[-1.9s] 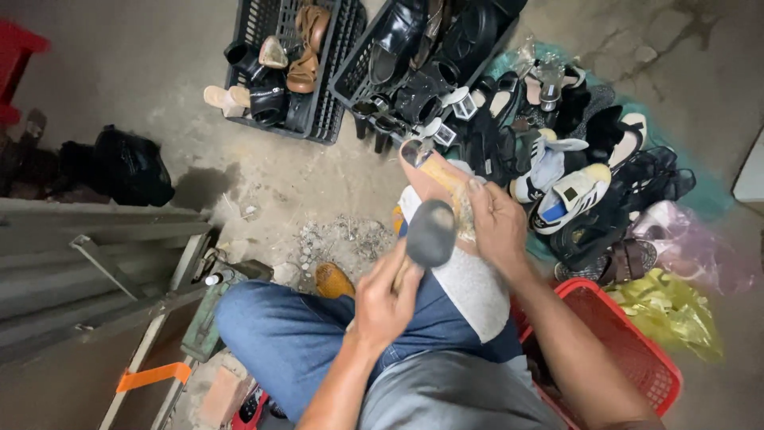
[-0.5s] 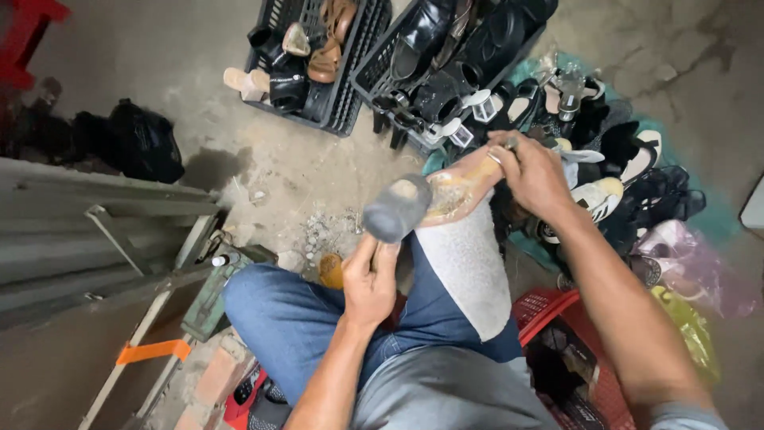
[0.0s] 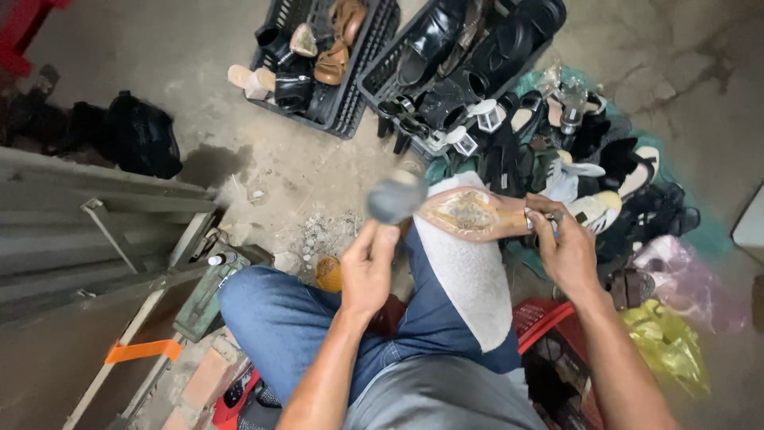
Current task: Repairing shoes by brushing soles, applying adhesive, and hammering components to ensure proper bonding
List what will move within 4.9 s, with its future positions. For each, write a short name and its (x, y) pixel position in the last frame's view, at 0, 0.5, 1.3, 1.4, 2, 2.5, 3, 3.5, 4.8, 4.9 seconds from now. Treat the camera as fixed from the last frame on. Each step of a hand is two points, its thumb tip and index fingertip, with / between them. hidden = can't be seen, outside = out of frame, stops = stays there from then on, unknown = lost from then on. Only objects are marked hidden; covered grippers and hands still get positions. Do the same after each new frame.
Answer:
nude pink high-heeled shoe: (487, 216) (475, 232) (459, 206) (456, 201) (462, 206) (461, 196) (463, 205) (471, 201) (459, 203) (459, 203)
rubber mallet with wooden handle: (393, 208) (388, 216) (399, 217) (398, 222) (434, 269) (445, 250) (437, 274) (408, 244) (436, 261) (428, 266)
left hand: (399, 231)/(391, 216) (388, 235)/(397, 238) (396, 247)/(400, 237) (398, 253)/(401, 247) (424, 278)/(419, 252) (433, 274)/(432, 249) (424, 288)/(429, 276) (434, 267)/(424, 273) (420, 286)/(419, 272) (418, 285)/(421, 285)
right hand: (532, 214)/(527, 205) (522, 258)/(526, 241) (480, 242)/(492, 215) (477, 244)/(492, 216) (468, 262)/(496, 215) (465, 266)/(492, 210) (468, 269)/(493, 215) (472, 257)/(496, 223) (463, 258)/(491, 208) (462, 259)/(490, 207)

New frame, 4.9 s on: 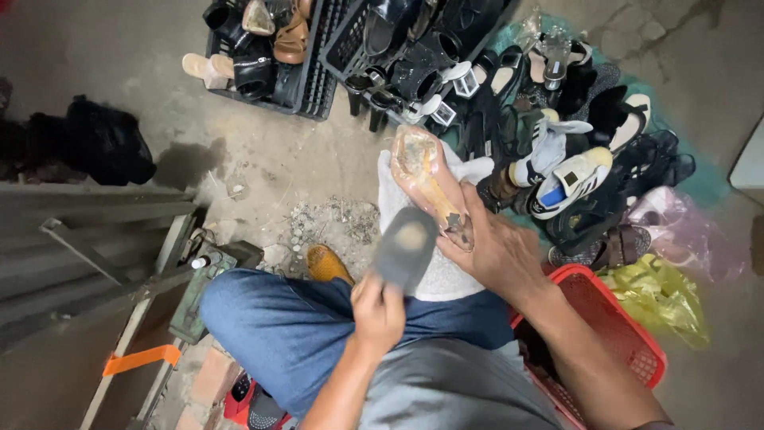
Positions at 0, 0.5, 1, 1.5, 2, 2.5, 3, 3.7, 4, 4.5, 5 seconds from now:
nude pink high-heeled shoe: (431, 184) (426, 178) (451, 220) (452, 223) (448, 217) (437, 209) (429, 190) (429, 219) (431, 214) (430, 199) (441, 216)
rubber mallet with wooden handle: (402, 256) (418, 241) (403, 237) (352, 203) (342, 187) (385, 199) (397, 217) (420, 194) (408, 189) (393, 208) (377, 199)
left hand: (393, 276)/(397, 276) (403, 270)/(404, 246) (396, 263)/(394, 247) (349, 229)/(366, 240) (345, 211)/(361, 227) (379, 223)/(375, 206) (387, 237)/(383, 219) (403, 219)/(402, 194) (401, 227)/(399, 212) (381, 237)/(379, 219) (369, 233)/(371, 216)
right hand: (440, 243)/(464, 185) (446, 246)/(463, 183) (494, 264)/(486, 207) (518, 267)/(486, 205) (502, 261)/(479, 203) (464, 251)/(457, 193) (441, 242)/(449, 181) (439, 234)/(458, 195) (440, 237)/(457, 195) (447, 237)/(461, 193) (491, 253)/(491, 210)

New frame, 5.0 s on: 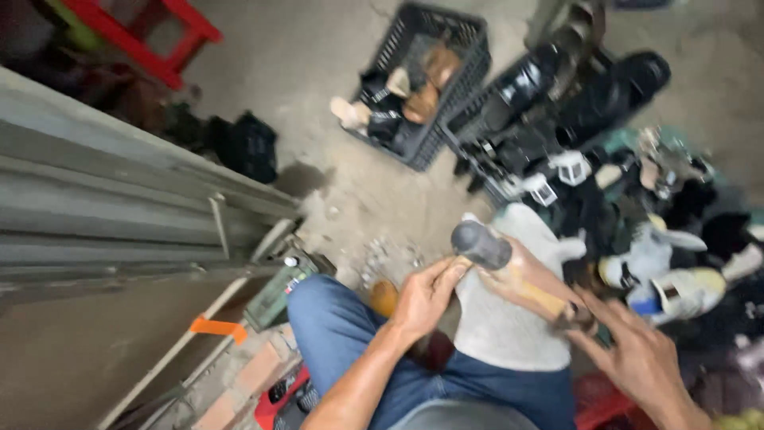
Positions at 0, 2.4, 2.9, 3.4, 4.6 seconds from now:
nude pink high-heeled shoe: (528, 284) hidden (540, 213) (554, 215) (519, 234)
rubber mallet with wooden handle: (476, 250) (393, 245) stops
yellow wooden shoe brush: hidden hidden hidden (280, 319) (310, 311)
left hand: (464, 277)/(466, 263) (397, 264)/(383, 243) (356, 240)/(342, 218) (313, 311)/(306, 297) (321, 336)/(307, 324)

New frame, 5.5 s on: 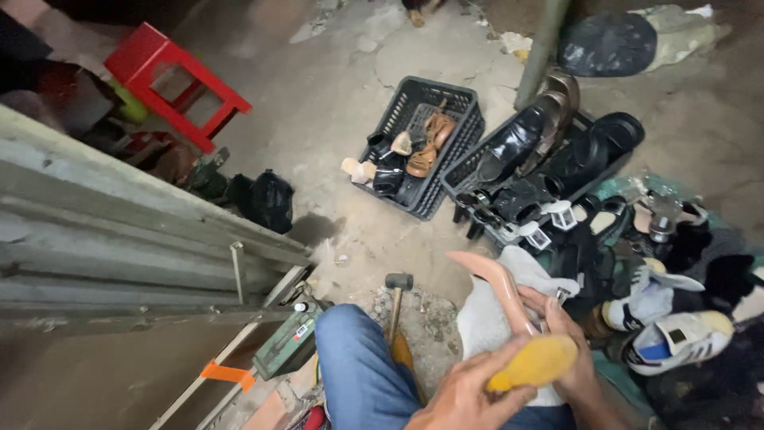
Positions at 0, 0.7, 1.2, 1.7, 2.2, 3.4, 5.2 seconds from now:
nude pink high-heeled shoe: (507, 299) (511, 306) (537, 323) (523, 321) (512, 323) (546, 320) (539, 310)
yellow wooden shoe brush: (534, 363) (520, 347) (482, 302) (474, 287) (450, 275) (490, 295) (439, 259)
left hand: (528, 391)/(528, 335) (504, 367)/(506, 340) (483, 327)/(470, 284) (475, 308)/(459, 269) (452, 300)/(433, 268) (493, 320)/(477, 278) (433, 286)/(428, 252)
right hand: (555, 300)/(517, 292) (555, 309)/(524, 303) (571, 314)/(536, 308) (552, 324)/(536, 305) (542, 324)/(521, 310) (613, 355)/(594, 324) (546, 369)/(564, 310)

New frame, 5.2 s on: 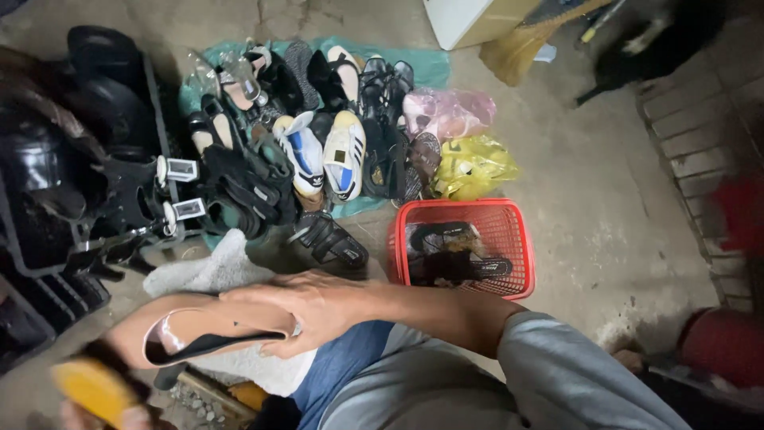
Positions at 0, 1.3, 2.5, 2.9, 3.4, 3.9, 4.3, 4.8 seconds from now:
nude pink high-heeled shoe: (203, 327) (204, 310) (267, 302) (245, 351) (258, 333) (275, 351) (277, 353) (223, 332)
yellow wooden shoe brush: (98, 387) (188, 359) (191, 382) (156, 391) (167, 388) (187, 384) (241, 365) (250, 368)
left hand: (131, 413)/(64, 414) (214, 372)/(155, 363) (217, 399)/(154, 383) (175, 409)/(124, 397) (188, 409)/(133, 407) (209, 396)/(155, 396) (263, 394)/(212, 372) (262, 396)/(231, 373)
right hand: (269, 351)/(224, 293) (254, 266)/(211, 278) (312, 241)/(271, 257) (307, 383)/(256, 307) (339, 284)/(298, 280) (320, 314)/(293, 364) (294, 324)/(293, 335) (275, 305)/(279, 317)

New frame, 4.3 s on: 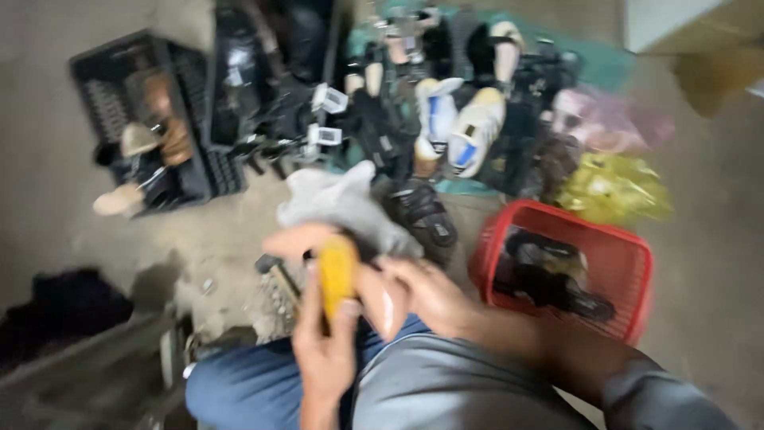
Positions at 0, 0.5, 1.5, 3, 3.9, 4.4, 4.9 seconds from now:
nude pink high-heeled shoe: (364, 281) (327, 246) (335, 253) (333, 229) (285, 257) (251, 296) outside
yellow wooden shoe brush: (337, 275) (341, 282) (235, 246) (302, 250) (290, 289) (291, 315) outside
left hand: (346, 306)/(315, 270) (343, 308)/(326, 279) (249, 271)/(215, 259) (313, 273)/(285, 244) (313, 303)/(301, 296) (319, 325)/(297, 315) outside
right hand: (385, 264)/(382, 272) (374, 242)/(372, 254) (370, 238)/(357, 246) (373, 256)/(350, 214) (362, 252)/(358, 259) (330, 296)/(313, 262) (324, 261)/(309, 224)

